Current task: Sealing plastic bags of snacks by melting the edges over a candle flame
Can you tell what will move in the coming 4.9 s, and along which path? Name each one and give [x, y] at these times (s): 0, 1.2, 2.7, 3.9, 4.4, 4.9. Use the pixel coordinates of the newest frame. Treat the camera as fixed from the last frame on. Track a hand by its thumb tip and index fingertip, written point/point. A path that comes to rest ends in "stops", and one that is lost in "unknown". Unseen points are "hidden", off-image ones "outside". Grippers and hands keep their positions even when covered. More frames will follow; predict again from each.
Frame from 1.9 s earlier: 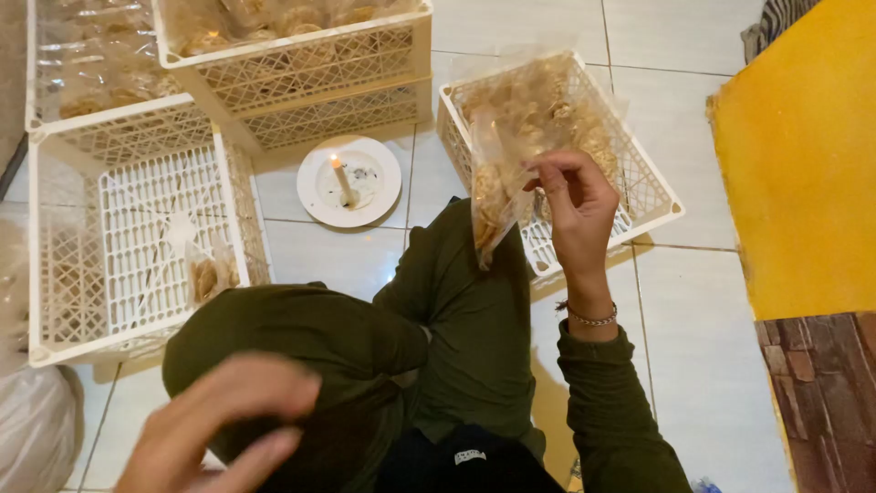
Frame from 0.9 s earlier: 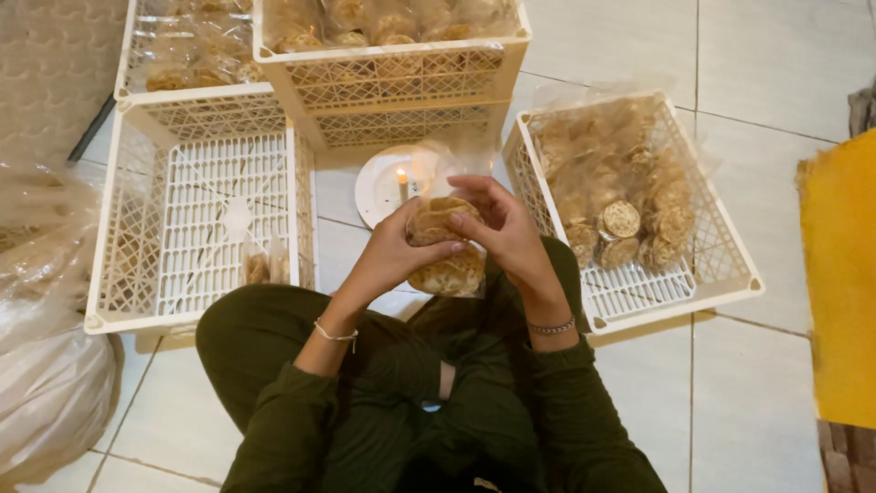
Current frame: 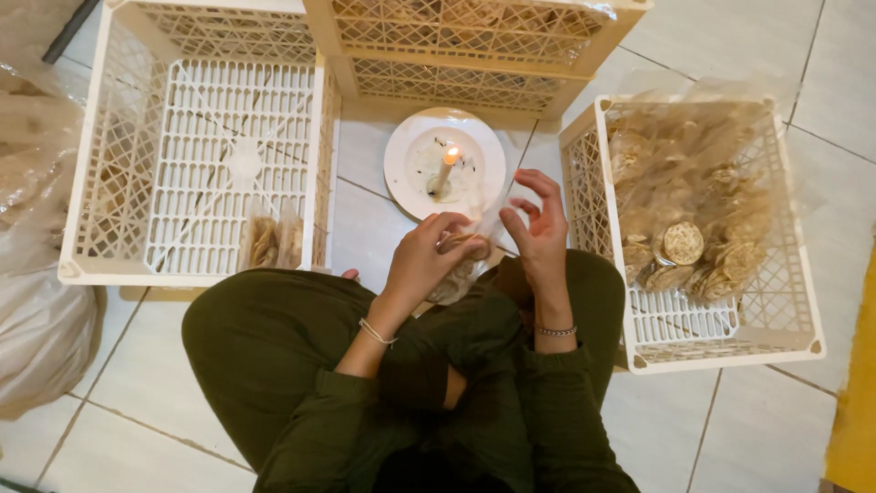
clear plastic bag of round chips: [458, 268] [452, 269] [447, 245] [445, 234] stops
left hand: [482, 246]/[467, 225] [458, 257]/[455, 243] [429, 214]/[431, 214] [421, 215]/[424, 204] [421, 217]/[424, 209] [414, 212]/[418, 221]
right hand: [499, 208]/[520, 175] [464, 223]/[466, 230] [484, 209]/[482, 198] [474, 218]/[474, 205] [473, 219]/[475, 210] [473, 218]/[474, 215]

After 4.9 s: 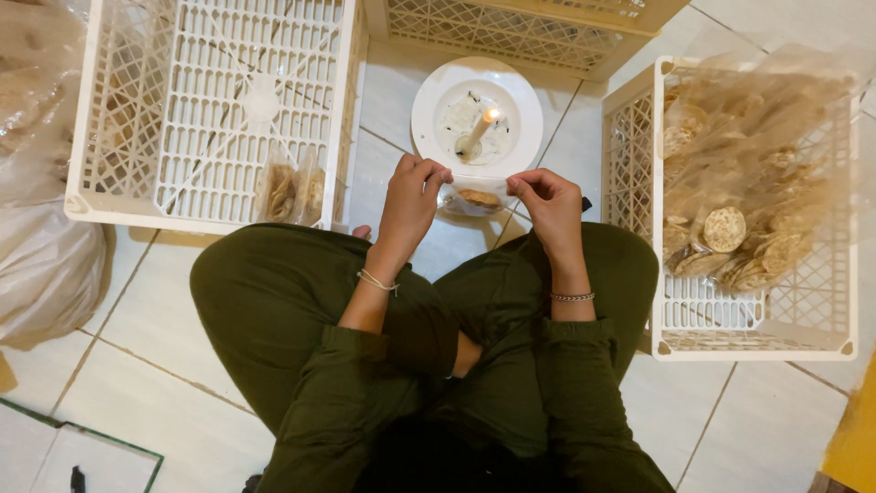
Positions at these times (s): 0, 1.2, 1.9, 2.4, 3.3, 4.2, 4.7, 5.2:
clear plastic bag of round chips: [478, 197] [491, 198] [485, 205] [474, 209] [494, 190] [485, 188] [478, 195] [475, 192]
left hand: [445, 169]/[448, 179] [483, 185]/[476, 196] [487, 180]/[479, 191] [481, 172]/[482, 187] [482, 171]/[488, 173] [479, 162]/[480, 167] [476, 161]/[479, 164] [461, 147]/[454, 133]
right hand: [509, 180]/[510, 177] [504, 183]/[505, 170] [511, 179]/[507, 168] [498, 190]/[498, 170] [512, 169]/[510, 162] [508, 165]/[504, 166] [500, 167]/[495, 172] [519, 156]/[512, 164]

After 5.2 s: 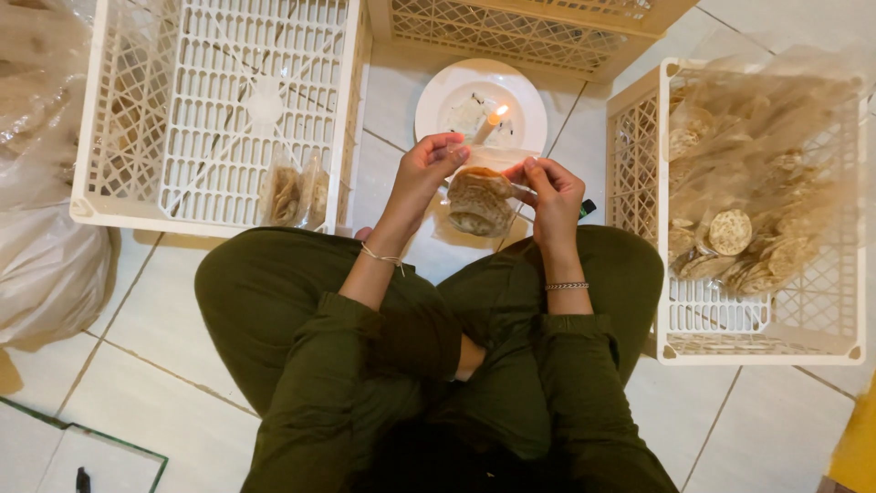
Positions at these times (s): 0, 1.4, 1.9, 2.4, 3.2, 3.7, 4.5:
clear plastic bag of round chips: [480, 196] [480, 193] [474, 189] [470, 185] [450, 183] [455, 183] [458, 181]
left hand: [467, 151]/[459, 136] [460, 142]/[461, 148] [455, 140]/[456, 142] [447, 137]/[448, 136] [409, 129]/[413, 136] stops
right hand: [525, 159]/[517, 168] [528, 152]/[522, 159] [521, 146]/[514, 154] [515, 143]/[508, 150] [484, 134]/[477, 141] [487, 129]/[480, 138] [489, 126]/[481, 135]

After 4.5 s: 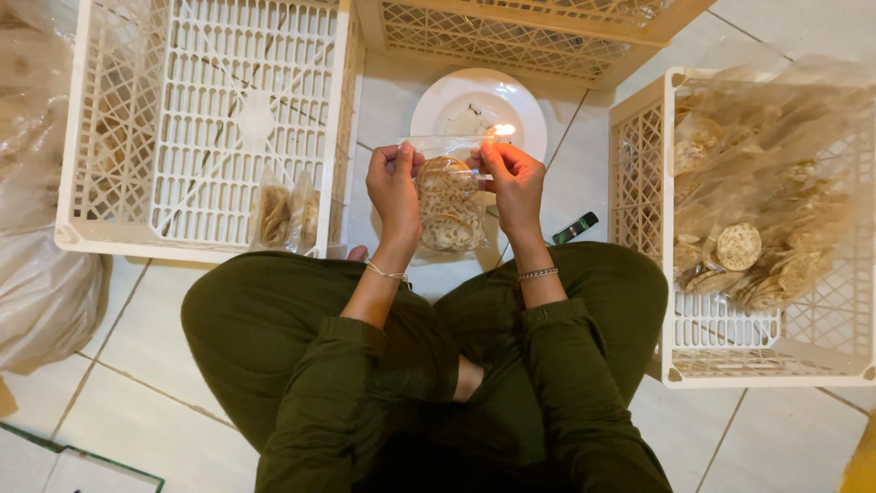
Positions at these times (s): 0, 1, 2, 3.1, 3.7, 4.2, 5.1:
left hand: [404, 143]/[409, 151] [409, 142]/[412, 146] [414, 139]/[418, 144] [422, 133]/[426, 140] [428, 135]/[432, 143] [426, 139]/[428, 147] [415, 144]/[420, 151]
right hand: [481, 144]/[474, 153] [486, 145]/[479, 153] [494, 145]/[487, 154] [501, 142]/[492, 150] [507, 147]/[497, 152] [505, 149]/[495, 155] [495, 148]/[485, 155]

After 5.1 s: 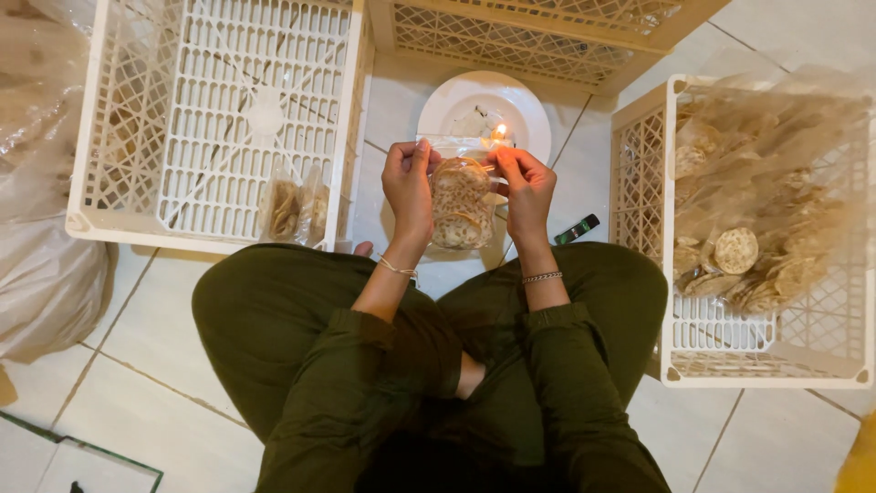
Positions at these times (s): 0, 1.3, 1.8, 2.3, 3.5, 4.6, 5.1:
clear plastic bag of round chips: [461, 200] [466, 203] [469, 204] [471, 205] [476, 195] [480, 195] [484, 196]
left hand: [422, 142]/[426, 149] [435, 149]/[439, 158] [439, 150]/[443, 157] [444, 152]/[448, 160] [443, 131]/[446, 141] [446, 130]/[450, 140] [451, 129]/[454, 139]
right hand: [500, 148]/[491, 155] [519, 170]/[526, 150] [521, 171]/[523, 148] [513, 167]/[514, 149] [519, 149]/[512, 154] [523, 146]/[517, 152] [529, 147]/[523, 153]

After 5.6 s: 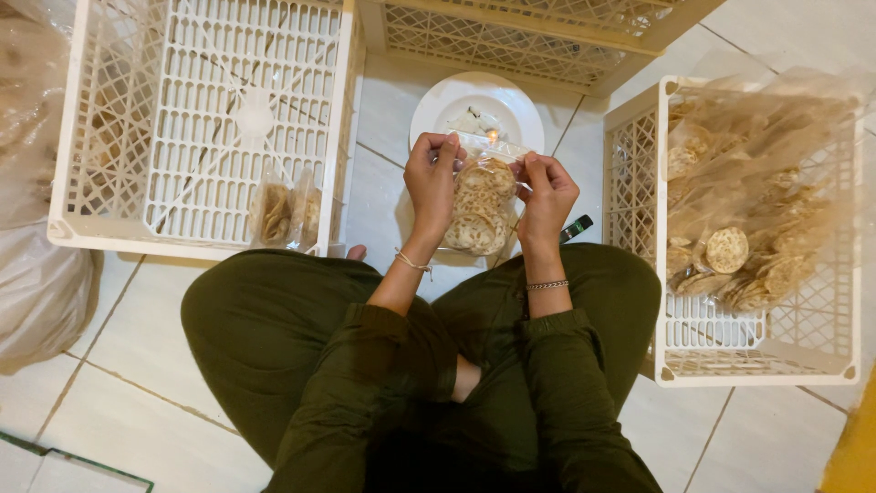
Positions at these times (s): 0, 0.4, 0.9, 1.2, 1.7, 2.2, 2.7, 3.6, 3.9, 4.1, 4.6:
left hand: [450, 136]/[455, 143] [446, 134]/[449, 142] [438, 132]/[443, 140] [435, 133]/[438, 139] [431, 138]/[436, 144] [452, 155]/[456, 164] [460, 160]/[464, 170] [465, 160]/[468, 171] [448, 155]/[455, 165] [447, 152]/[452, 164] [438, 138]/[441, 149]
right hand: [529, 154]/[522, 160] [525, 151]/[518, 158] [519, 149]/[513, 155] [515, 149]/[507, 155] [512, 151]/[503, 158] [506, 180]/[507, 171] [506, 183]/[507, 177] [505, 178]/[504, 179] [522, 171]/[516, 157] [522, 167]/[508, 177] [516, 145]/[507, 157]

